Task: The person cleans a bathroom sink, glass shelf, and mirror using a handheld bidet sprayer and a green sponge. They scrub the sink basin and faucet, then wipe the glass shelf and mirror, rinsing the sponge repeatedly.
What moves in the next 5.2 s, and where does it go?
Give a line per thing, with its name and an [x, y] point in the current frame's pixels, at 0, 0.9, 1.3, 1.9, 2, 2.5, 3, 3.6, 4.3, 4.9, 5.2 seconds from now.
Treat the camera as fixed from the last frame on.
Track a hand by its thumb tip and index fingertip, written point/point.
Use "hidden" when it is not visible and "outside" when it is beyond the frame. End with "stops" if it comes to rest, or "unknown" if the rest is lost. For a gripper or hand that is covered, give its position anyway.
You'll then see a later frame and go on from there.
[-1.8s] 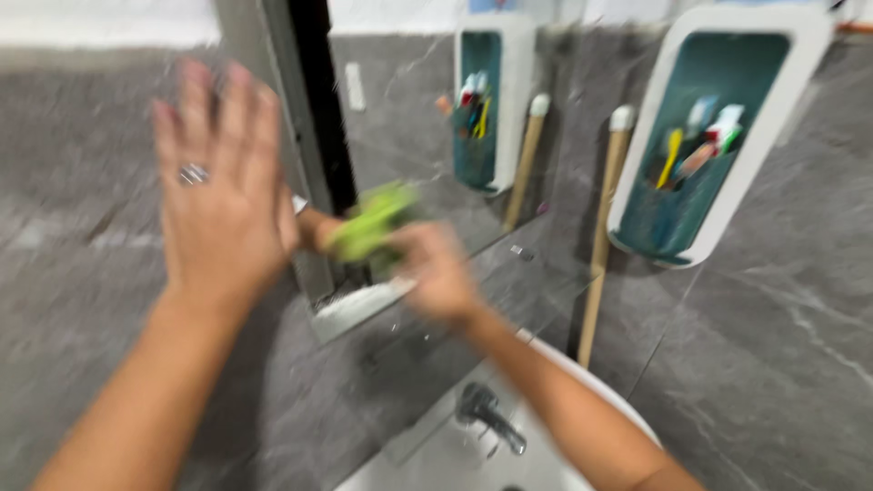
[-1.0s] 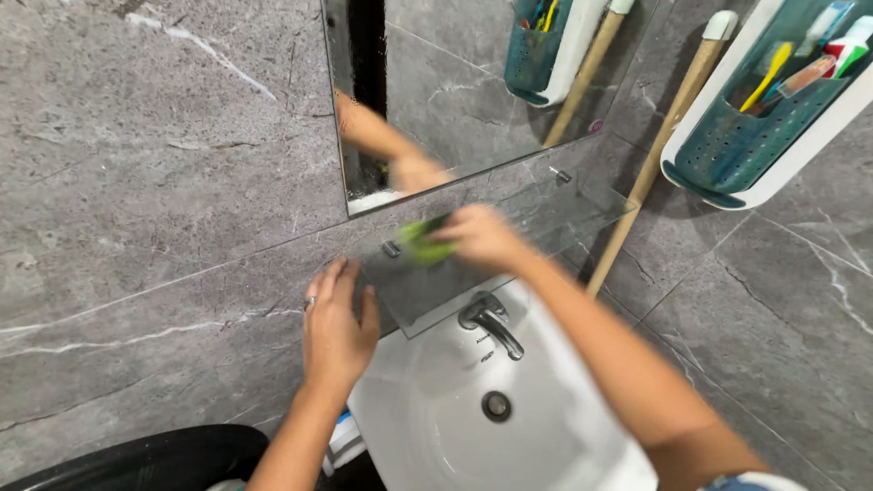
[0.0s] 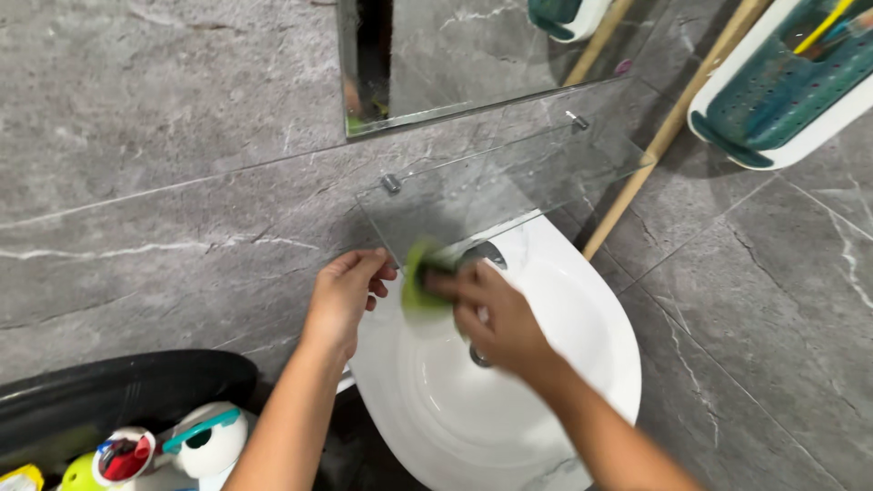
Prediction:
green sponge: [427, 282] [428, 253] [610, 185] [543, 379] [542, 392] [584, 436] outside outside outside [462, 449] [463, 434]
metal handheld bidet sprayer: hidden hidden hidden outside outside outside outside [146, 471] outside outside [335, 477]
left hand: [382, 254]/[392, 263] [399, 260]/[395, 254] [353, 316]/[355, 319] [426, 408]/[420, 408] [453, 429]/[447, 429] outside outside [181, 467]/[138, 466] outside [296, 475]/[329, 457] [317, 459]/[347, 443]
right hand: [478, 306]/[470, 289] [445, 288]/[447, 242] [600, 209]/[608, 187] [551, 370]/[532, 369] [553, 386]/[534, 377] [599, 439]/[588, 433] outside outside outside [472, 465]/[466, 443] [472, 446]/[467, 428]

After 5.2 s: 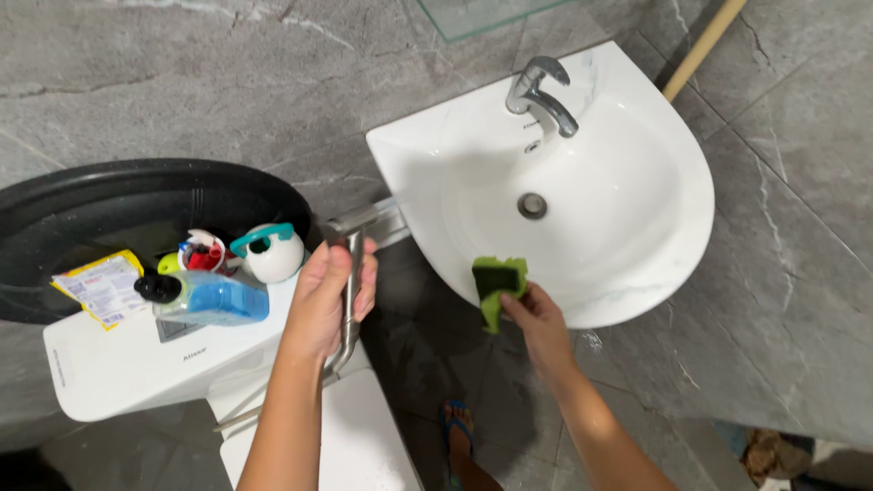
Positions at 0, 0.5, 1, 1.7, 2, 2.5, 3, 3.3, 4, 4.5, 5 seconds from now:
green sponge: [498, 286] [505, 274] [506, 273] [506, 274] [507, 275] [507, 307] [500, 376] [486, 366] [469, 354] [422, 205] [450, 235]
metal handheld bidet sprayer: [353, 265] [362, 268] [347, 249] [376, 253] [405, 281] [422, 371] [387, 377] [325, 394] [305, 379] [285, 348] [311, 300]
left hand: [336, 248]/[370, 249] [354, 248]/[386, 241] [320, 226]/[364, 220] [344, 231]/[392, 230] [371, 256]/[424, 259] [392, 341]/[439, 347] [357, 344]/[409, 342] [310, 355]/[351, 352] [299, 339]/[336, 339] [272, 325]/[315, 323] [301, 277]/[337, 283]
right hand: [506, 297]/[503, 283] [513, 281]/[511, 268] [510, 280]/[508, 270] [511, 282]/[508, 274] [513, 280]/[510, 273] [515, 317]/[514, 299] [506, 389]/[503, 371] [493, 380]/[491, 358] [478, 363]/[478, 343] [426, 225]/[422, 215] [453, 249]/[436, 228]

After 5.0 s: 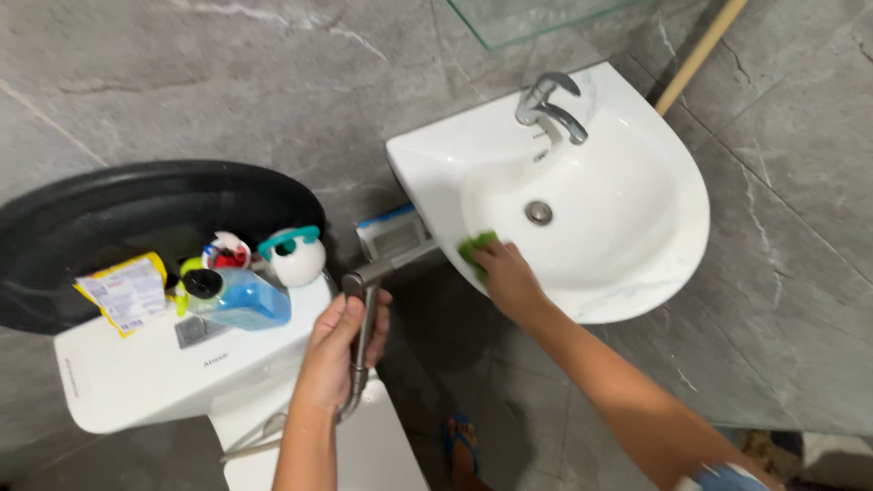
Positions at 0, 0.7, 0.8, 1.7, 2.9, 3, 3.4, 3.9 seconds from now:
green sponge: [476, 248] [466, 230] [476, 248] [475, 236] hidden hidden [514, 323] [662, 376]
metal handheld bidet sprayer: [366, 316] [388, 296] [391, 289] [402, 274] [356, 252] [356, 251] [408, 299] [476, 279]
left hand: [352, 294]/[383, 299] [373, 276]/[404, 285] [379, 274]/[409, 281] [391, 263]/[415, 273] [331, 245]/[366, 246] [331, 242]/[369, 246] [388, 285]/[426, 298] [470, 269]/[487, 280]
right hand: [480, 262]/[462, 242] [481, 260]/[464, 237] [483, 264]/[463, 239] [489, 263]/[471, 241] [402, 226]/[393, 207] [396, 219]/[393, 207] [551, 342]/[510, 329] [661, 412]/[664, 358]

